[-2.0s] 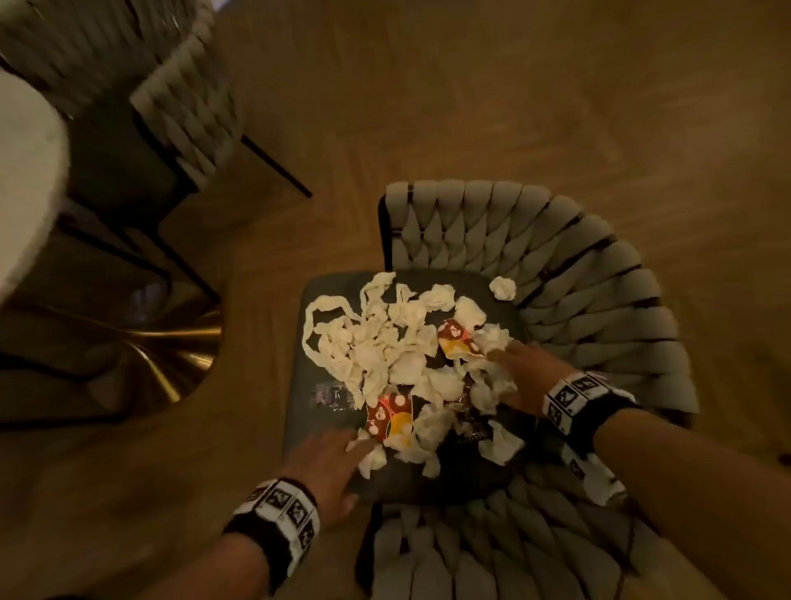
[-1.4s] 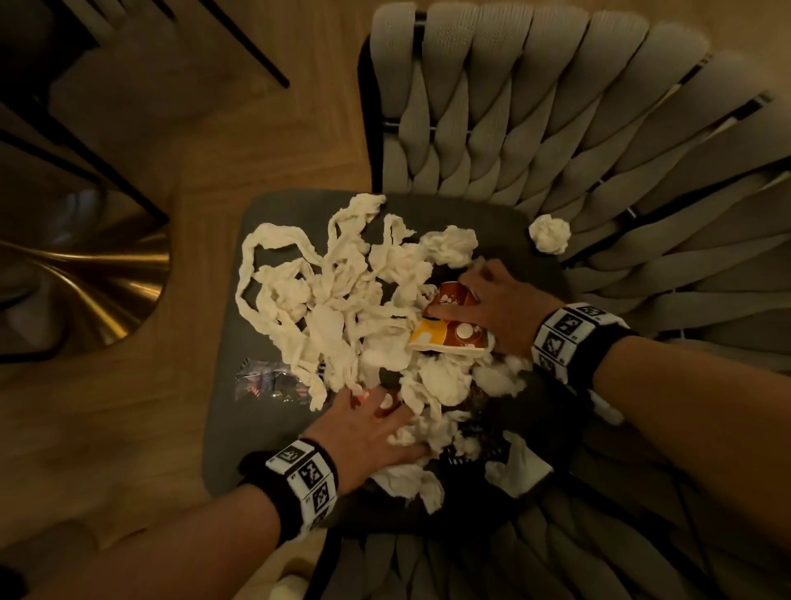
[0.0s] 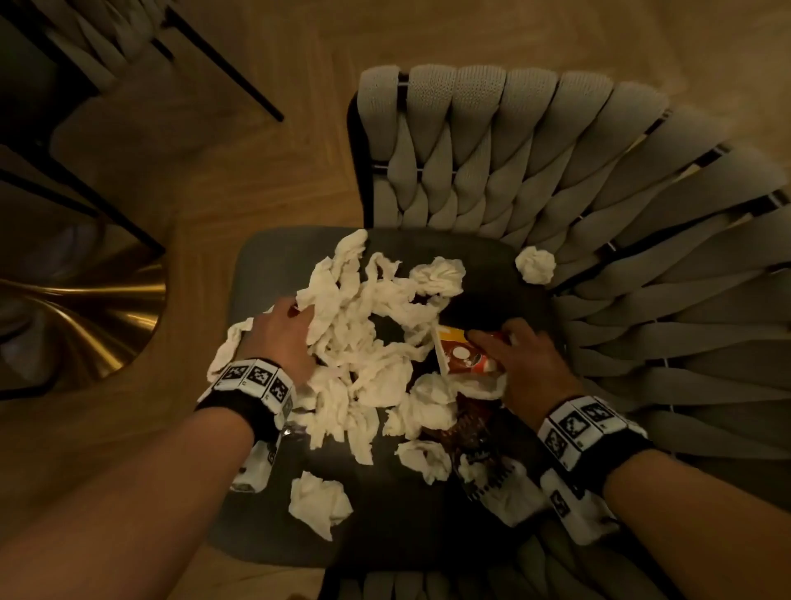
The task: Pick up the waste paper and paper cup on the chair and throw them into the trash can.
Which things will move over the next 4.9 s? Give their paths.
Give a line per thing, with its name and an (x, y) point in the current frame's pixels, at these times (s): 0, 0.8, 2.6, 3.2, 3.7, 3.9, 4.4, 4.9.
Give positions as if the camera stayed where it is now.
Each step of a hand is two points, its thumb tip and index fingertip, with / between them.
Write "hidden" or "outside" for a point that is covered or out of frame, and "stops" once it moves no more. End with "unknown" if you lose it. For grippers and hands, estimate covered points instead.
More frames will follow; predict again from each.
red paper cup with tissues: (470, 355) (507, 277) hidden outside outside outside outside outside
paper cup with long crumpled tissues: (309, 315) (318, 335) hidden outside outside outside hidden hidden
right hand: (495, 385)/(477, 333) (510, 294)/(514, 275) unknown

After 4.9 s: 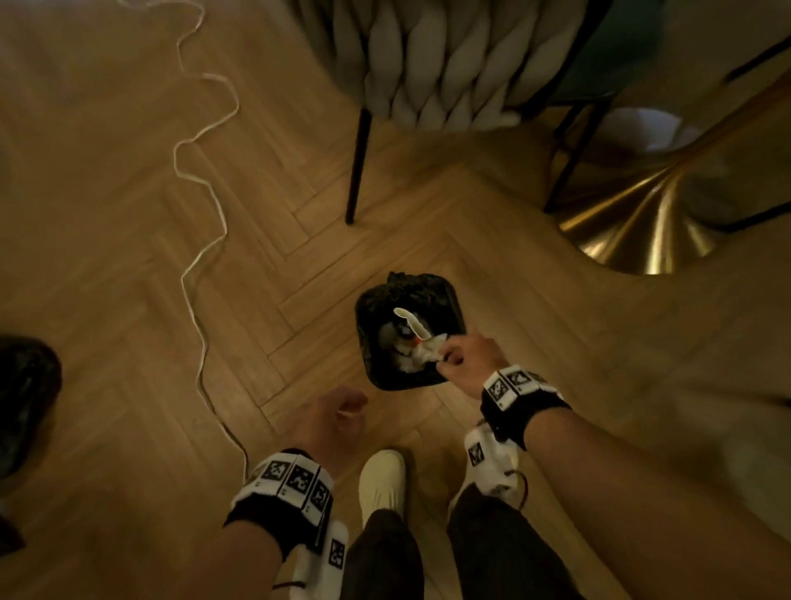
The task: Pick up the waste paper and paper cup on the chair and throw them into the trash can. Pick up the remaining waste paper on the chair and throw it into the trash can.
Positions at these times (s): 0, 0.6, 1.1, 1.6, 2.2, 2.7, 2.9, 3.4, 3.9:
left hand: (359, 415)/(369, 402) outside outside outside outside outside outside outside outside
right hand: (438, 364)/(437, 355) outside outside outside outside outside outside outside outside

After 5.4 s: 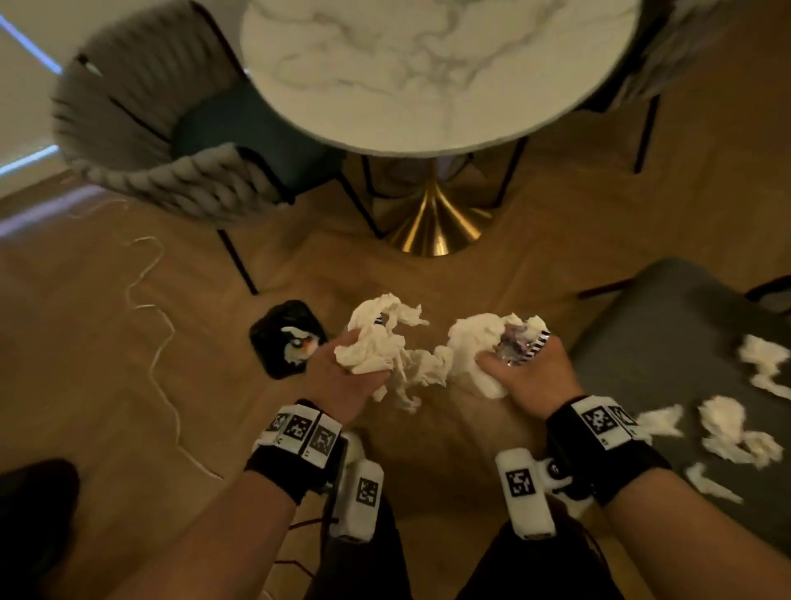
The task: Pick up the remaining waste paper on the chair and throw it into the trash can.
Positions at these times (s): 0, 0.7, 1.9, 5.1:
crumpled tissues with clear wrapper: (386, 344) (268, 331) (265, 341) hidden
crumpled tissues with striped wrapper: (497, 346) (369, 342) (303, 333) hidden
left hand: (391, 372)/(382, 339) (267, 337)/(258, 329) (250, 385)/(255, 379) unknown
right hand: (480, 359)/(484, 348) (320, 342)/(319, 331) (261, 347)/(286, 323) unknown

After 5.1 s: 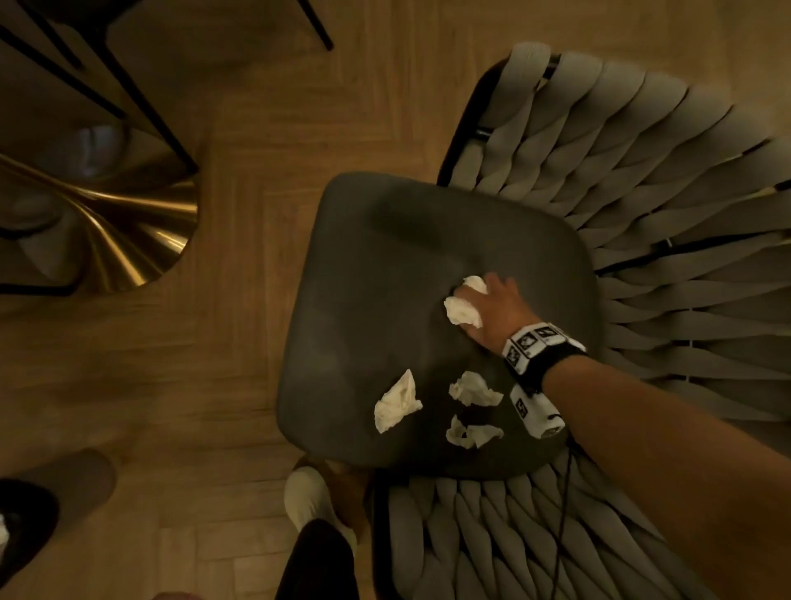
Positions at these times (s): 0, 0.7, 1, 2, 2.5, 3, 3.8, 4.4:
wad of white tissue scraps: hidden hidden (463, 457) (392, 408) outside outside outside outside

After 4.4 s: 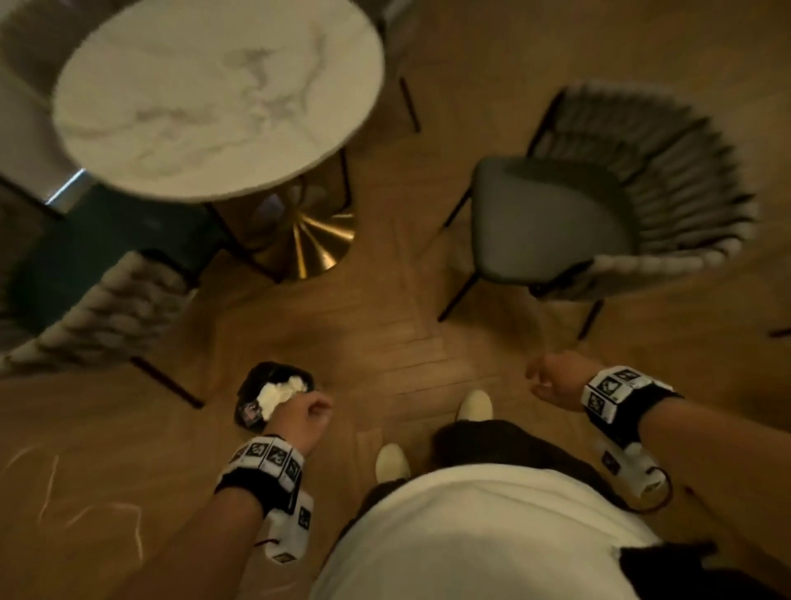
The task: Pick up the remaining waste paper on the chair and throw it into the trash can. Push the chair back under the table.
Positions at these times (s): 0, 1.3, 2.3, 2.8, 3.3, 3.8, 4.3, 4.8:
gray woven-back chair: (593, 210) (593, 210) (581, 221) (566, 243) (504, 253) (434, 237) (413, 223) (405, 225)
left hand: (329, 413)/(337, 410) (718, 267)/(717, 268) (772, 170)/(739, 210) (752, 227)/(697, 263) (660, 257)/(617, 288) (556, 238)/(515, 272) (516, 224)/(475, 253) (509, 230)/(471, 249)
right hand: (532, 389)/(529, 376) outside (765, 162)/(711, 169) (749, 220)/(728, 199) (667, 244)/(648, 226) (563, 226)/(552, 213) (524, 215)/(523, 200) (518, 215)/(519, 198)

